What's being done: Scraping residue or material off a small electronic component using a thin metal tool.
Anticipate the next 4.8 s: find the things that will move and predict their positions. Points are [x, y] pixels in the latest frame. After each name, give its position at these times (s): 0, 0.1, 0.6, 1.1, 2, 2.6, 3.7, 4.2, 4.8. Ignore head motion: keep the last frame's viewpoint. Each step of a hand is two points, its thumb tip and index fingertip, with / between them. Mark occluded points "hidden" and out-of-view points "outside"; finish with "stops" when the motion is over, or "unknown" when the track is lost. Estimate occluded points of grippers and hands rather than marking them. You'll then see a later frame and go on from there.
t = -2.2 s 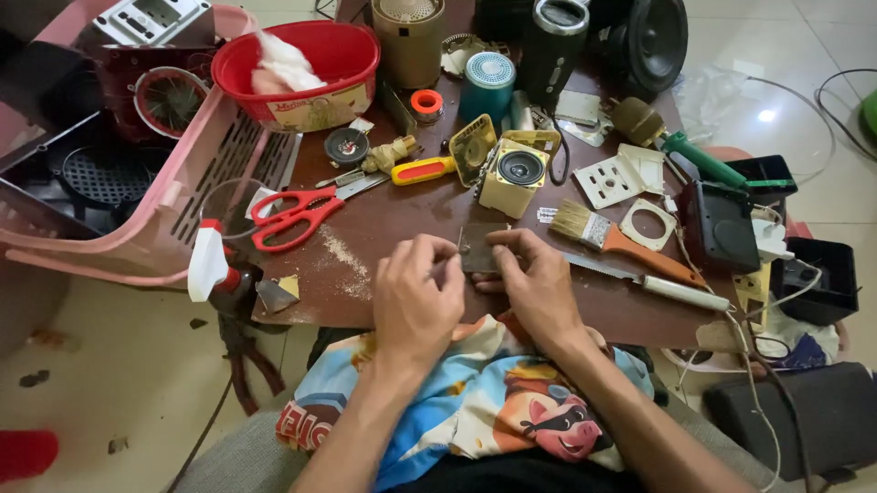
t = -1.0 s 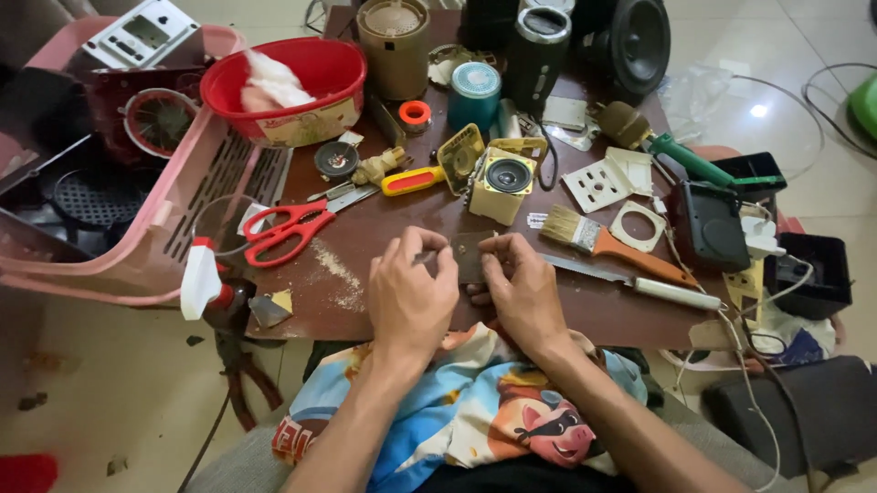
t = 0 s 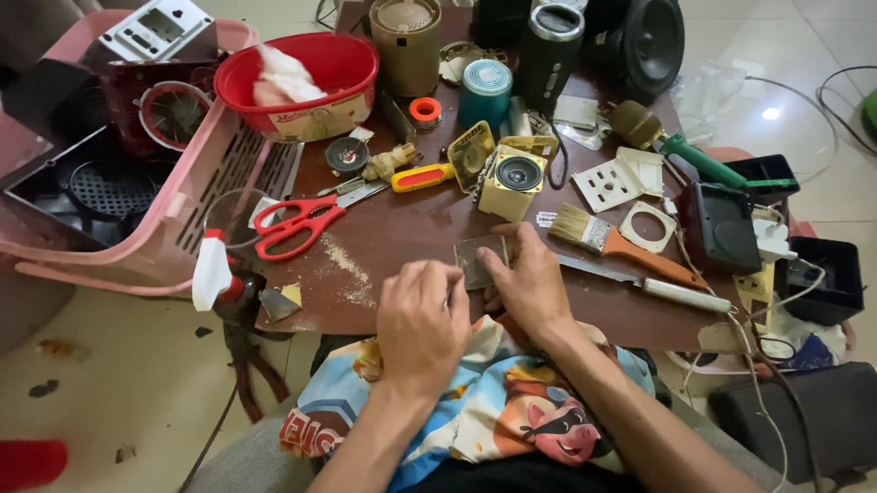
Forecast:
small square gray metal plate: [480, 260] [480, 259] [481, 257] [469, 248] [461, 261] stops
thin metal tweezers: [447, 279] [452, 280] [459, 292] [416, 258] hidden hidden [411, 290] [396, 278] [400, 244]
left hand: [462, 285]/[462, 287] [459, 267]/[460, 264] [463, 286]/[460, 284] [427, 251]/[424, 249] [448, 290]/[443, 279] [442, 275]/[443, 282] [432, 285]/[431, 284] [417, 275]/[417, 275] [415, 241]/[411, 239]
right hand: [491, 250]/[500, 232] [492, 250]/[502, 231] [485, 250]/[499, 228] [469, 246]/[493, 200] [455, 289]/[477, 254] [459, 292]/[475, 249] [453, 283]/[460, 239] stops

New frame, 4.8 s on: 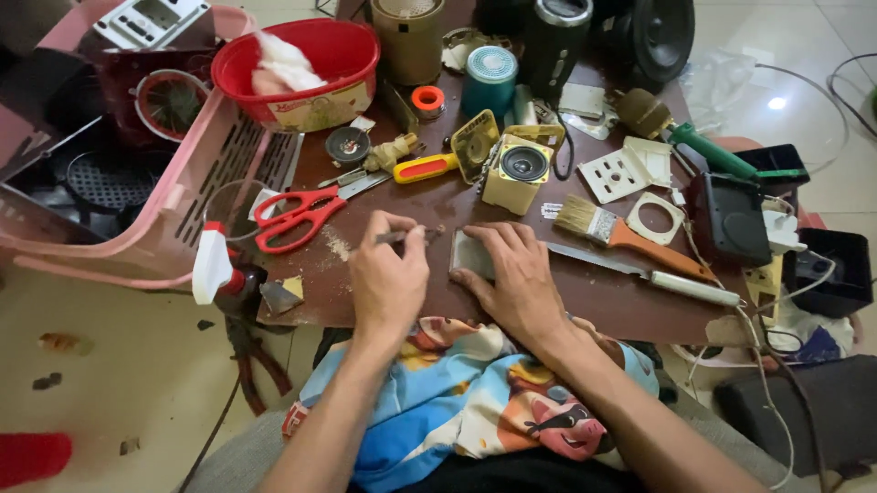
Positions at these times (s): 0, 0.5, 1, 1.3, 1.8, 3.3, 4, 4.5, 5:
thin metal tweezers: [404, 236] [400, 247] [411, 234] [419, 209] [415, 243] [431, 215] hidden hidden hidden
left hand: [419, 232]/[415, 231] [429, 253]/[426, 252] [431, 242]/[424, 237] [436, 214]/[431, 209] [438, 249]/[433, 243] [448, 220]/[443, 213] [460, 241]/[457, 230] [457, 250]/[469, 252] [454, 256]/[459, 265]

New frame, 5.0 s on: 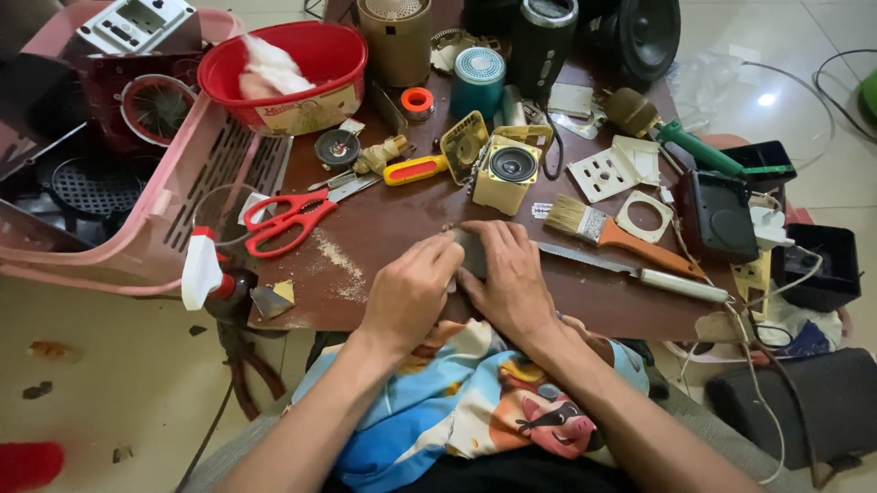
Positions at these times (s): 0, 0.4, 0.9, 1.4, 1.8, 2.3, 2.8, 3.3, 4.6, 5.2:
thin metal tweezers: hidden hidden hidden hidden [420, 246] [405, 249] [405, 250] [411, 233] [435, 236] [436, 247]
left hand: [447, 257]/[452, 266] [455, 259]/[456, 262] [457, 269]/[450, 264] [449, 251]/[447, 256] [441, 243]/[438, 241] [431, 246]/[423, 239] [429, 251]/[421, 242] [435, 232]/[437, 224] [444, 230]/[444, 227] [444, 240]/[446, 235]
right hand: [464, 275]/[464, 230] [469, 278]/[465, 231] [463, 275]/[464, 232] [465, 276]/[465, 230] [452, 271]/[465, 233] [463, 254]/[473, 254] [463, 253]/[467, 252] [451, 259]/[472, 223] [461, 266]/[470, 232] [453, 266]/[466, 233]

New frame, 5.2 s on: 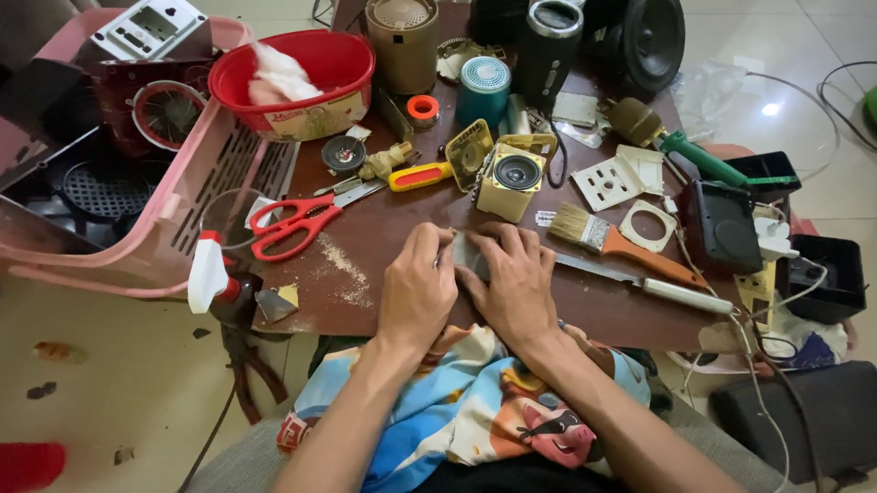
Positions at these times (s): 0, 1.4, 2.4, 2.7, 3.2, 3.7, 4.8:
thin metal tweezers: [440, 253] [401, 241] [397, 253] [401, 255] [400, 255] [403, 255] [403, 246]
left hand: [448, 247]/[450, 242] [415, 239]/[415, 239] [419, 248]/[415, 241] [424, 249]/[427, 241] [420, 244]/[425, 238] [435, 266]/[430, 244] [431, 262]/[426, 251]
right hand: [457, 272]/[469, 240] [449, 273]/[466, 240] [467, 262]/[467, 259] [463, 262]/[466, 259] [465, 259]/[460, 255] [464, 261]/[462, 257] [461, 268]/[457, 262]

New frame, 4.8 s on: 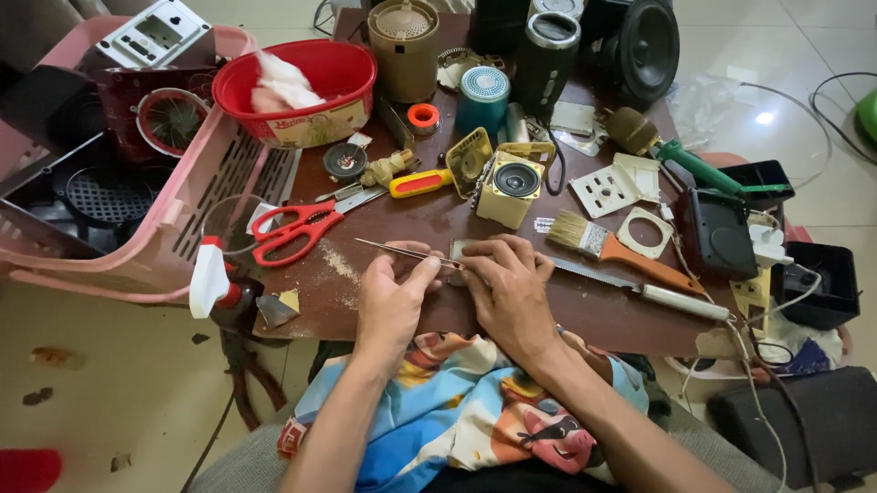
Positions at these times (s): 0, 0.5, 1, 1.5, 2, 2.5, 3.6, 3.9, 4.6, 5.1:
small square gray metal plate: [465, 256] [474, 262] [480, 264] [474, 264] [481, 267] [487, 273] [486, 270] [478, 264] [478, 269] [467, 243]
thin metal tweezers: [406, 252] [407, 256] [445, 236] [427, 230] [456, 247] [460, 255] [458, 241] [451, 263] [437, 232] [356, 242]
left hand: [433, 268]/[427, 257] [440, 258]/[438, 259] [460, 237]/[454, 240] [448, 237]/[441, 235] [466, 248]/[462, 247] [485, 264]/[478, 262] [482, 254]/[474, 250] [474, 275]/[465, 275] [463, 239]/[451, 241] [395, 231]/[384, 233]
right hand: [462, 273]/[459, 267] [467, 280]/[491, 244] [469, 292]/[496, 227] [456, 287]/[492, 226] [468, 291]/[492, 239] [474, 286]/[488, 247] [471, 285]/[486, 246] [472, 287]/[485, 246] [463, 290]/[485, 247] [467, 251]/[476, 250]

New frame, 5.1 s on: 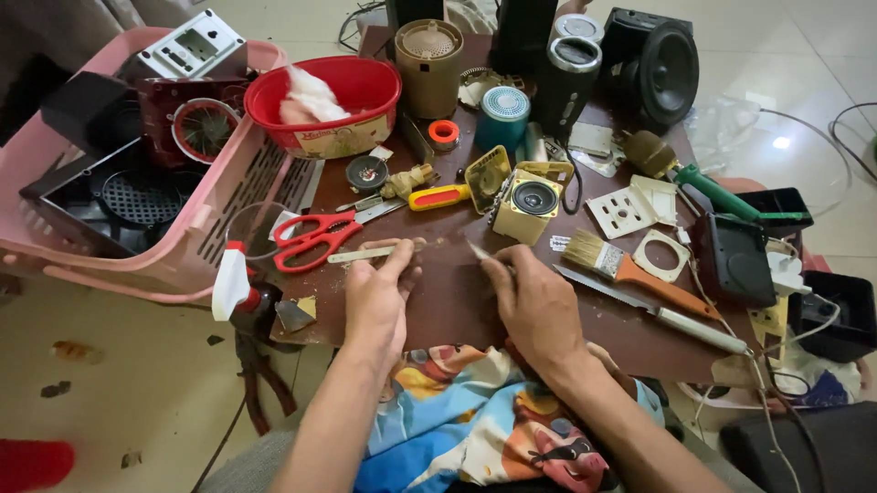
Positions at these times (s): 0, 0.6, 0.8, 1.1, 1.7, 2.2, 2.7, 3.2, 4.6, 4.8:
small square gray metal plate: [484, 257] [496, 273] [491, 274] stops
thin metal tweezers: [375, 252] [446, 267] [426, 250] [419, 255] [419, 253] [419, 252] [419, 252] [442, 265] [427, 258] [429, 259]
left hand: [414, 242]/[403, 244] [467, 264]/[460, 266] [460, 256]/[452, 258] [459, 261]/[451, 264] [459, 262]/[453, 255] [463, 264]/[457, 254] [465, 263]/[458, 256] [462, 266]/[460, 268] [461, 269]/[457, 257] [462, 273]/[458, 260]
right hand: [483, 265]/[492, 264] [508, 272]/[513, 261] [502, 274]/[506, 263] [492, 276]/[512, 252] [482, 279]/[489, 273] [485, 275]/[488, 274] [485, 276]/[488, 274] [475, 290]/[496, 260] [482, 284]/[489, 281] [484, 284]/[487, 280]

